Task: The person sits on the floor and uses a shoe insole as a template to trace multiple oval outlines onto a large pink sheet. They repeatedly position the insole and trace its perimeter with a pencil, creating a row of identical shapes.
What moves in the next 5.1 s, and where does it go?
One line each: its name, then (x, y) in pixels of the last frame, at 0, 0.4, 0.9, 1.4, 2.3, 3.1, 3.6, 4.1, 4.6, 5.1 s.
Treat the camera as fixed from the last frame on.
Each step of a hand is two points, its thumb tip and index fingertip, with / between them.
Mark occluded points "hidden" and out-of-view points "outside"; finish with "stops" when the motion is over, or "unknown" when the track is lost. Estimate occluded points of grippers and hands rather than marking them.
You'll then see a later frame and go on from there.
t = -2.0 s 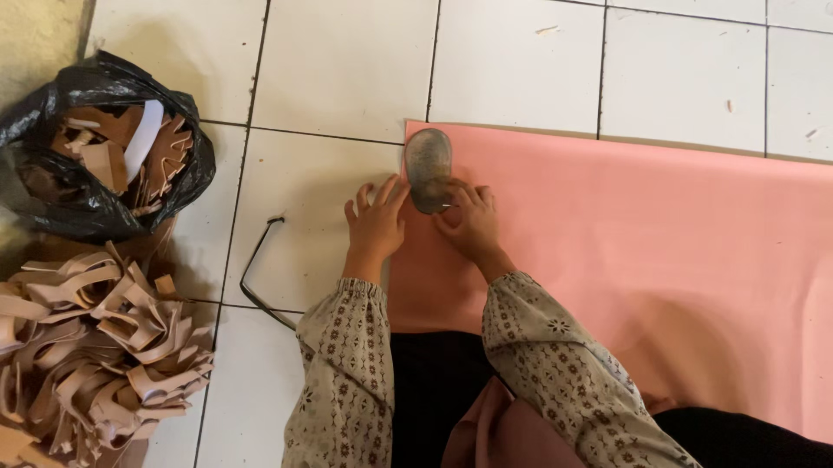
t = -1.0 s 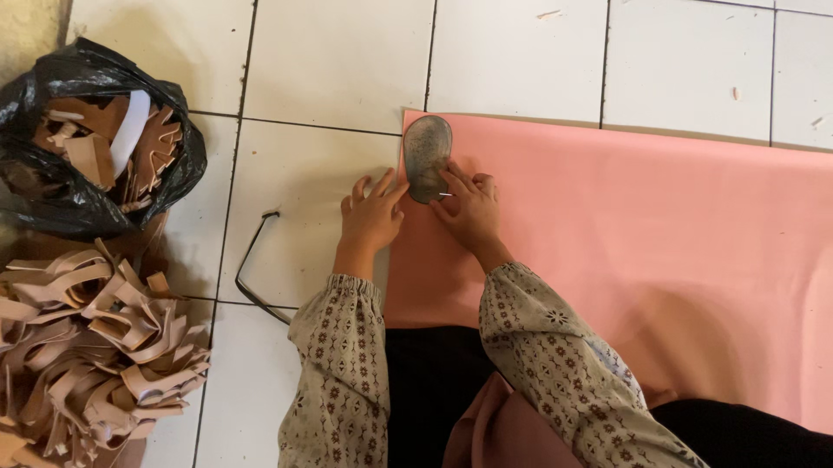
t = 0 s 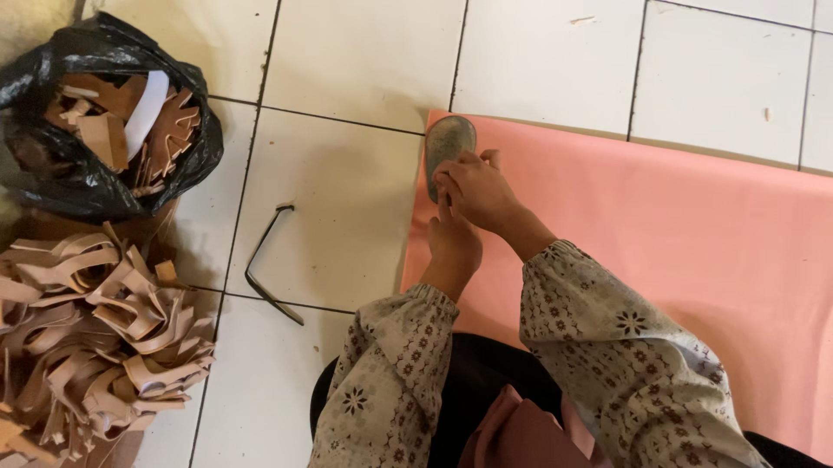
gray shoe insole template: (449, 143) (436, 165) (445, 157) (445, 155) (472, 197) (484, 165) (483, 167) (483, 167) (483, 166) (471, 169)
thin small pencil: (475, 159) (470, 142) (462, 119) (452, 187) hidden hidden (559, 213) (558, 214) hidden hidden
left hand: (470, 230)/(461, 197) (468, 230)/(458, 199) (465, 234)/(452, 200) (434, 174)/(443, 167) (492, 277)/(480, 235) (475, 294)/(470, 284) (471, 294)/(465, 280) (470, 277)/(465, 264) (481, 231)/(483, 197) (492, 237)/(486, 204)
right hand: (445, 181)/(440, 184) (444, 144)/(439, 147) (472, 112)/(466, 122) (467, 192)/(460, 188) (483, 192)/(498, 161) (483, 216)/(495, 180) (482, 218)/(495, 188) (482, 218)/(494, 186) (530, 176)/(520, 181) (474, 155)/(472, 153)

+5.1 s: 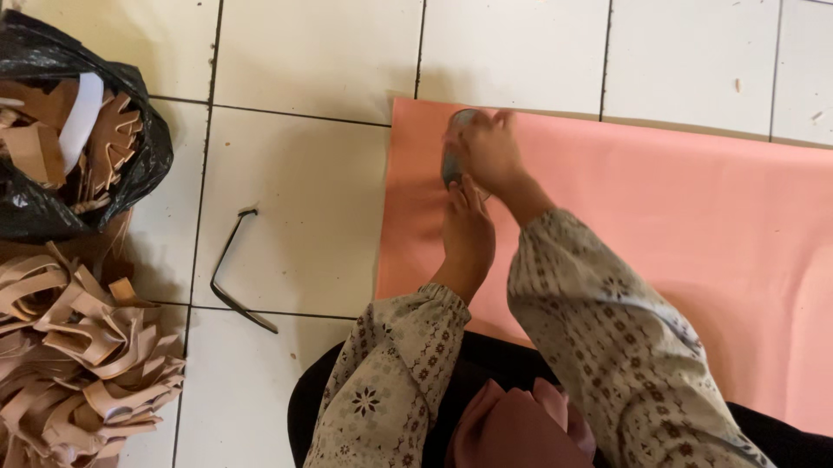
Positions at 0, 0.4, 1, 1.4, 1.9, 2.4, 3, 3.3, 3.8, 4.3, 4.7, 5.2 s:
gray shoe insole template: (454, 153) (468, 154) (468, 147) (468, 153) (472, 157) (519, 158) (506, 163) (505, 160) (506, 159) (505, 159) (502, 159) (485, 167)
thin small pencil: hidden hidden (452, 182) (484, 122) hidden hidden (574, 211) (574, 212) (573, 212) (572, 213) hidden hidden
left hand: (479, 222)/(472, 188) (480, 225)/(473, 189) (441, 197)/(459, 162) (458, 206)/(473, 180) (472, 222)/(480, 193) (516, 281)/(517, 252) (483, 256)/(476, 243) (502, 238)/(500, 205) (501, 243)/(507, 203) (500, 236)/(506, 200) (502, 239)/(505, 200) (503, 229)/(506, 197)
right hand: (455, 140)/(453, 138) (491, 93)/(489, 106) (466, 185)/(466, 187) (494, 117)/(488, 127) (501, 127)/(501, 123) (529, 199)/(524, 189) (505, 215)/(509, 182) (502, 215)/(509, 180) (504, 211)/(507, 181) (502, 209)/(506, 180) (557, 162)/(545, 173) (491, 128)/(491, 133)

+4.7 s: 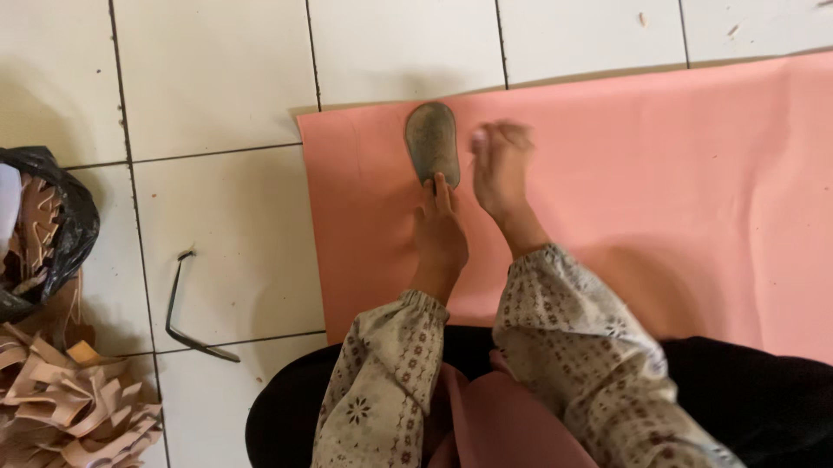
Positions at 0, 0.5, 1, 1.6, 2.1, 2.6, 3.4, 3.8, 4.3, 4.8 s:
gray shoe insole template: (432, 144) (421, 155) (435, 144) (434, 145) (499, 201) (488, 137) (481, 140) (481, 137) (479, 132) (484, 147)
thin small pencil: hidden hidden hidden (447, 176) hidden hidden (502, 182) (502, 183) hidden hidden
left hand: (451, 222)/(445, 184) (453, 211)/(447, 180) (449, 214)/(448, 185) (422, 201)/(425, 149) (499, 265)/(503, 228) (496, 272)/(485, 236) (484, 248)/(480, 219) (486, 220)/(489, 179) (496, 226)/(496, 190) (501, 219)/(493, 183)
right hand: (478, 136)/(472, 149) (411, 117)/(415, 121) (467, 154)/(468, 156) (459, 160)/(457, 172) (500, 179)/(518, 148) (492, 193)/(493, 157) (485, 187)/(492, 158) (493, 187)/(494, 159) (478, 160)/(476, 165) (486, 79)/(484, 91)

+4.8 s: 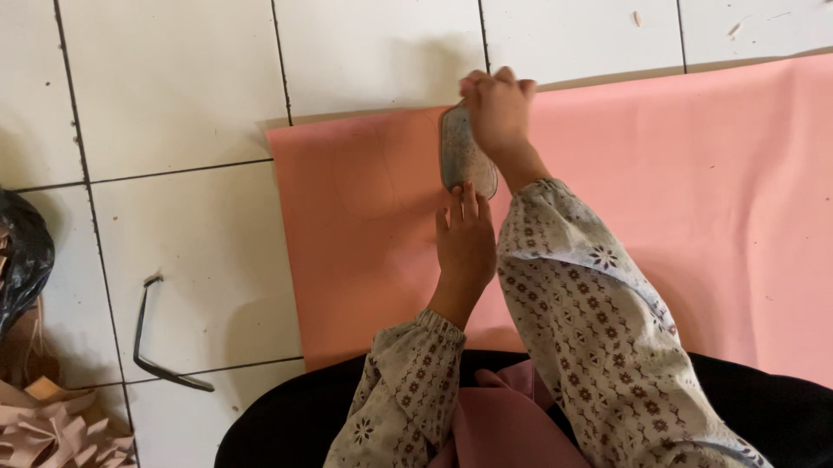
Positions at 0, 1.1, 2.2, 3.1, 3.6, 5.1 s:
gray shoe insole template: (465, 156) (465, 150) (514, 143) stops
thin small pencil: hidden (468, 118) (539, 177) (533, 189) hidden hidden
left hand: (484, 232)/(475, 194) (473, 224)/(477, 191) (520, 268)/(519, 230) (516, 255)/(514, 223) (516, 208)/(515, 182) (498, 191)/(515, 162)
right hand: (466, 84)/(464, 95) (477, 106)/(473, 113) (522, 193)/(532, 160) (516, 197)/(526, 166) (543, 181)/(541, 163) (524, 175)/(522, 175)

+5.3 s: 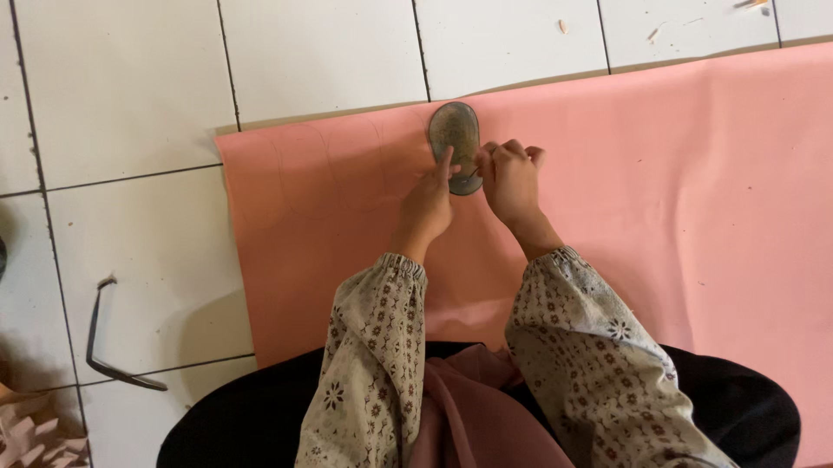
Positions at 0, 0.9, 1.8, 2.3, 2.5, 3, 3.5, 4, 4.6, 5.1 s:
gray shoe insole template: (456, 146) (508, 199) (500, 143) (500, 141) (498, 138) (500, 138) (485, 147) (505, 140) stops
thin small pencil: (474, 173) hidden (525, 177) (525, 175) (523, 177) hidden hidden hidden hidden hidden
left hand: (438, 196)/(448, 146) (522, 294)/(521, 248) (476, 238)/(452, 199) (476, 231)/(455, 197) (500, 200)/(492, 166) (508, 205)/(508, 167) (511, 202)/(510, 175) (517, 199)/(515, 173) (484, 176)/(505, 143) (508, 204)/(516, 172)
right hand: (479, 156)/(475, 169) (508, 204)/(526, 156) (512, 193)/(511, 159) (513, 191)/(512, 156) (510, 190)/(511, 154) (547, 139)/(542, 138) (494, 118)/(498, 121) (547, 136)/(541, 146) (531, 106)/(523, 116) (543, 104)/(542, 110)

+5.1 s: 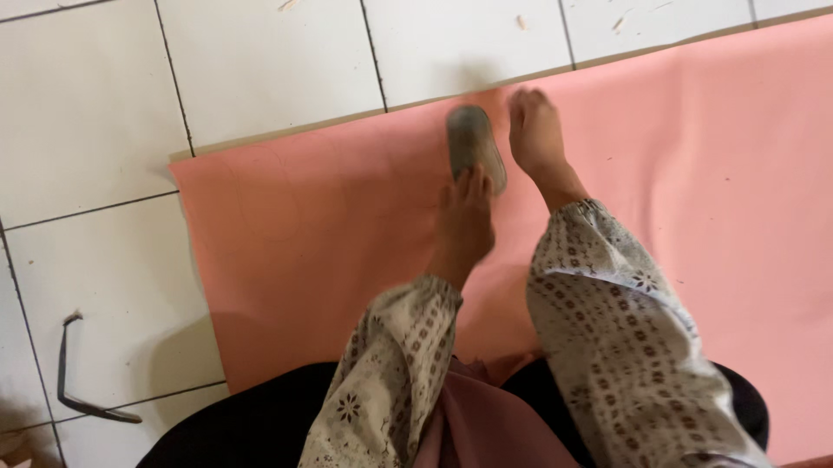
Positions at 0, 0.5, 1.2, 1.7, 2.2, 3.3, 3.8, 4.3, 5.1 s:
gray shoe insole template: (475, 148) (545, 144) (510, 137) (509, 137) (508, 132) (513, 136) (511, 135) (505, 136) (576, 75)
thin small pencil: hidden hidden (598, 173) (599, 174) (595, 177) hidden hidden (523, 168) hidden
left hand: (481, 210)/(486, 176) (497, 242)/(488, 206) (495, 242)/(488, 206) (496, 244)/(489, 206) (522, 198)/(524, 164) (529, 206)/(525, 173) (503, 190)/(522, 153) (493, 188)/(514, 148) (522, 218)/(513, 172)
right hand: (512, 102)/(514, 107) (589, 141)/(600, 132) (523, 188)/(523, 152) (522, 189)/(522, 153) (527, 188)/(523, 155) (556, 93)/(549, 107) (530, 165)/(526, 166) (534, 156)/(530, 158) (587, 138)/(588, 133)

